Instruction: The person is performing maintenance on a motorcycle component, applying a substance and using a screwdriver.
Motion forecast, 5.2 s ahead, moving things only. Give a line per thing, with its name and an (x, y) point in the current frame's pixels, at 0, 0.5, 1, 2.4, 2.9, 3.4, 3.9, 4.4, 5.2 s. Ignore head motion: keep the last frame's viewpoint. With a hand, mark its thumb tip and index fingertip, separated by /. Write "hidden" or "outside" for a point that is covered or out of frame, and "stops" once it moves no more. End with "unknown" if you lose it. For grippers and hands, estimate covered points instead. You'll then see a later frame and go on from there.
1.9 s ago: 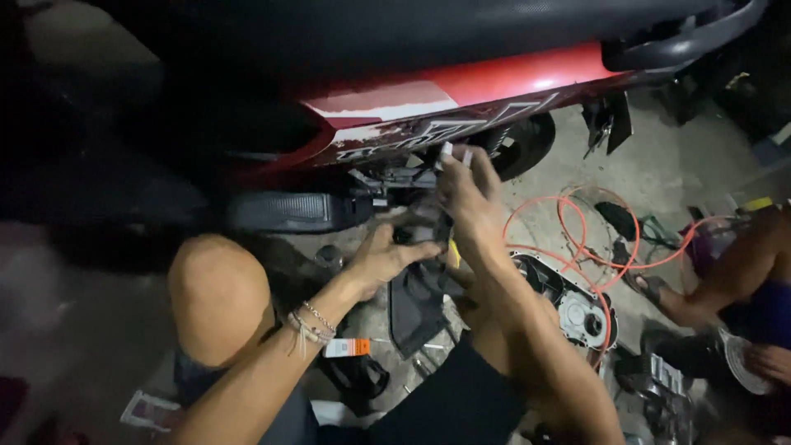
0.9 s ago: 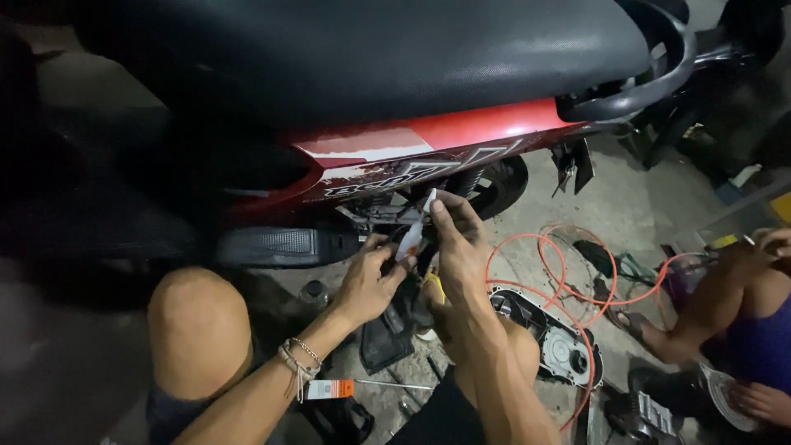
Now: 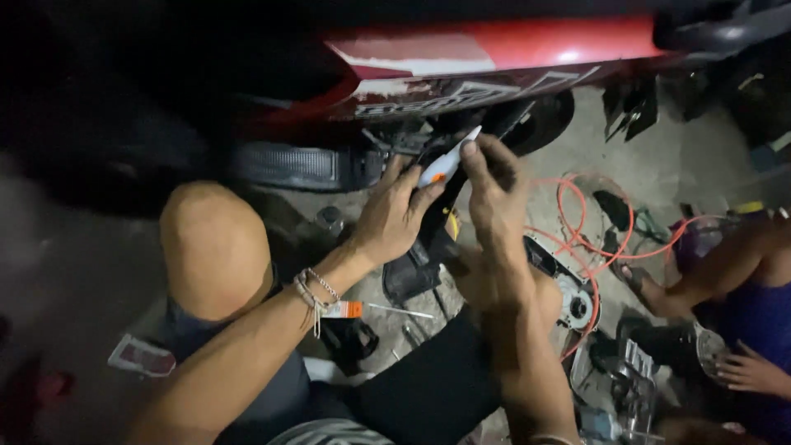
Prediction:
black plastic air filter cover: (418, 241) (405, 232) (405, 227) (405, 218) (408, 217) (415, 204) (415, 181) (423, 198) (417, 213)
small white tube with nozzle: (445, 161) (449, 172) (460, 200) hidden hidden hidden hidden hidden hidden
dark cleaning rag: hidden hidden hidden hidden hidden hidden hidden (491, 357) (440, 155)
left hand: (441, 185)/(429, 182) (438, 186)/(430, 175) (423, 190)/(416, 188) (412, 186)/(413, 159) (426, 174)/(393, 131) (403, 144)/(417, 142) (390, 137)/(393, 141) (405, 149)/(398, 152) (412, 125)/(404, 120)
right hand: (465, 147)/(459, 144) (462, 174)/(482, 170) (454, 205)/(466, 198) (438, 215)/(450, 203) (437, 217)/(453, 198) (598, 281)/(603, 266) (441, 378)/(454, 361) (504, 331)/(498, 328) (422, 164)/(431, 139)

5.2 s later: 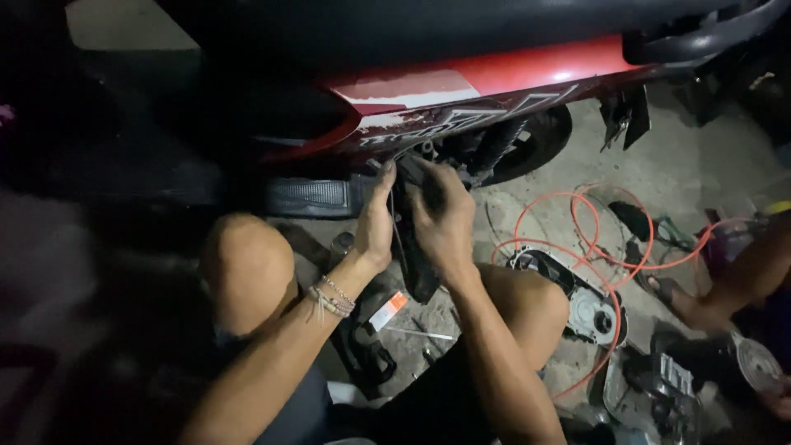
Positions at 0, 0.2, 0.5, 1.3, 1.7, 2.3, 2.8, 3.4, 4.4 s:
black plastic air filter cover: (408, 241) (401, 234) (402, 239) (413, 228) (408, 240) (409, 224) (408, 242) (395, 232) (405, 199)
dark cleaning rag: (423, 185) (417, 221) (417, 197) (434, 182) (418, 184) (480, 226) (430, 201) (421, 217) (410, 219)
left hand: (391, 161)/(390, 157) (394, 162)/(391, 155) (389, 168)/(395, 162) (399, 172)/(402, 158) (404, 173)/(402, 158) (373, 171)/(373, 163) (393, 184)/(391, 176) (378, 192)/(385, 181) (385, 190)/(391, 171)
right hand: (408, 195)/(412, 172) (401, 224)/(402, 202) (406, 190)/(409, 169) (422, 196)/(436, 163) (418, 204)/(419, 178) (503, 202)/(507, 181) (427, 217)/(446, 179) (416, 232)/(417, 199) (412, 231)/(411, 209)

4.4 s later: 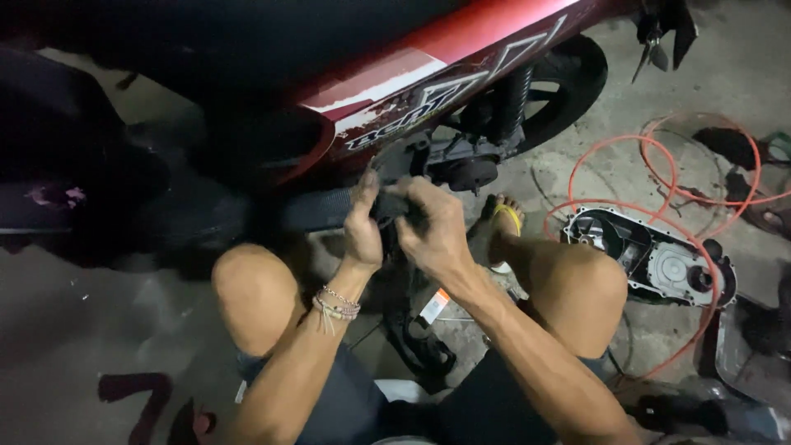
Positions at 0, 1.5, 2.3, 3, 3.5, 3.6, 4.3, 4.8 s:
black plastic air filter cover: (395, 185) (385, 167) (381, 150) (370, 166) (371, 156) (388, 132) (375, 178) (391, 209)
dark cleaning rag: (395, 208) (443, 232) (394, 191) (478, 190) (400, 205) (408, 176) (493, 183) (396, 180)
left hand: (370, 182)/(375, 160) (337, 173)/(377, 152) (340, 171)/(355, 147) (317, 161)/(343, 131) (335, 166)/(344, 148) (340, 162)/(343, 145) (312, 163)/(343, 145) (352, 160)/(385, 156)
right hand: (401, 220)/(392, 198) (455, 227)/(450, 187) (401, 204)/(390, 166) (481, 189)/(497, 146) (410, 203)/(408, 167) (406, 203)/(409, 167) (478, 197)/(494, 147) (404, 188)/(399, 165)

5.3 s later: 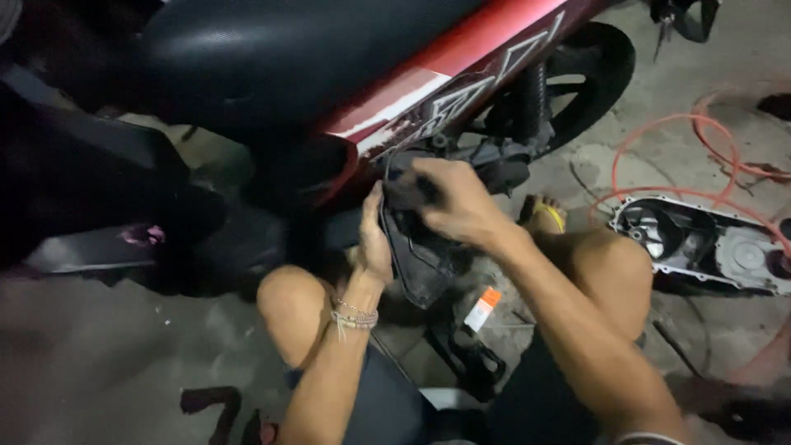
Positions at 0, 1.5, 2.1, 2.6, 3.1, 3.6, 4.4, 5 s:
black plastic air filter cover: (418, 241) (418, 244) (405, 240) (415, 252) (409, 255) (405, 224) (385, 220) (383, 199)
dark cleaning rag: (410, 194) (413, 185) (452, 195) (407, 188) (411, 196) (492, 175) (463, 215) (415, 217)
left hand: (366, 188)/(385, 176) (391, 200)/(396, 194) (364, 193)/(393, 189) (378, 205)/(390, 199) (395, 210)/(394, 203) (365, 206)/(389, 199) (348, 218)/(374, 203) (370, 204)/(385, 187)
right hand: (424, 221)/(409, 192) (414, 193)/(406, 174) (443, 187)/(437, 175) (415, 204)/(393, 177) (404, 206)/(413, 210) (476, 158)/(483, 151) (465, 169)/(464, 169) (411, 223)/(405, 198)

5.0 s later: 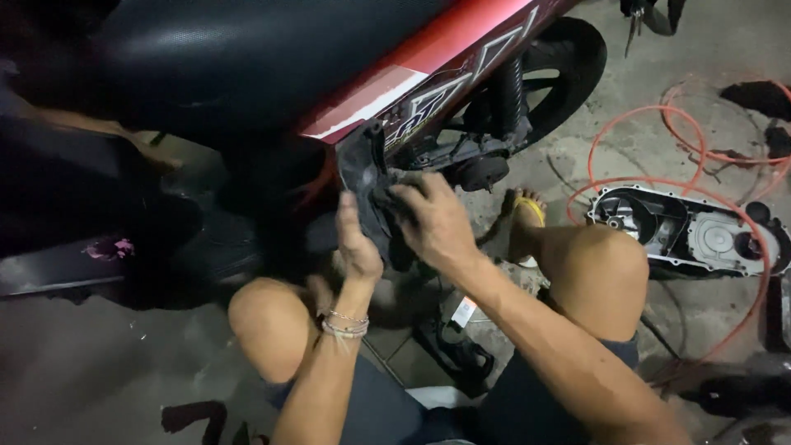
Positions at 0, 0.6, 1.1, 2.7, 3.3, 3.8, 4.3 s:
black plastic air filter cover: (368, 192) (371, 213) (370, 197) (446, 175) (377, 161) (397, 159) (395, 160)
dark cleaning rag: (403, 210) (463, 233) (441, 238) (473, 189) (467, 184) (452, 188) (435, 231)
left hand: (354, 198)/(370, 178) (344, 220)/(359, 193) (337, 209)/(360, 179) (424, 208)/(413, 177) (398, 195)/(388, 189) (400, 208)/(394, 187) (397, 220)/(365, 158)
right hand: (398, 215)/(392, 190) (449, 200)/(450, 197) (424, 195)/(429, 207) (448, 182)/(456, 160) (446, 186)/(462, 158) (421, 210)/(430, 181) (410, 192)/(413, 188)

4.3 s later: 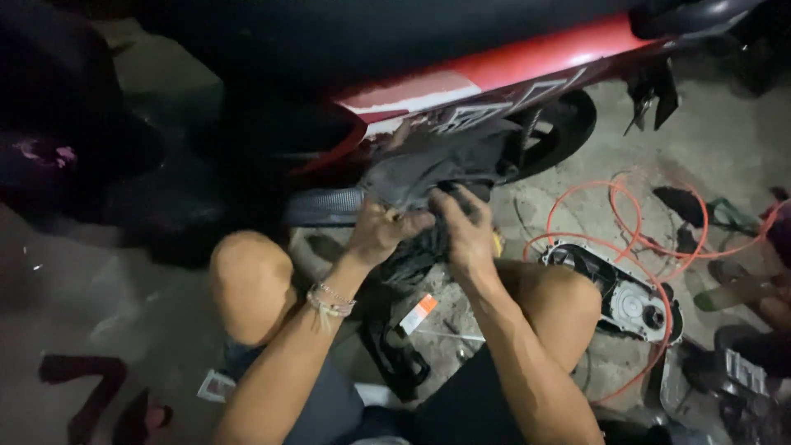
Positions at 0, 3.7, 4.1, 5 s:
black plastic air filter cover: (442, 163) (312, 200) (328, 197) (362, 178)
dark cleaning rag: (423, 245) (375, 327) stops
left hand: (427, 217)/(412, 153) (213, 223)/(244, 192) (315, 205)/(257, 187) (265, 170)/(312, 145)
right hand: (436, 197)/(436, 195) (462, 276)/(482, 275) (503, 428)/(496, 422) unknown

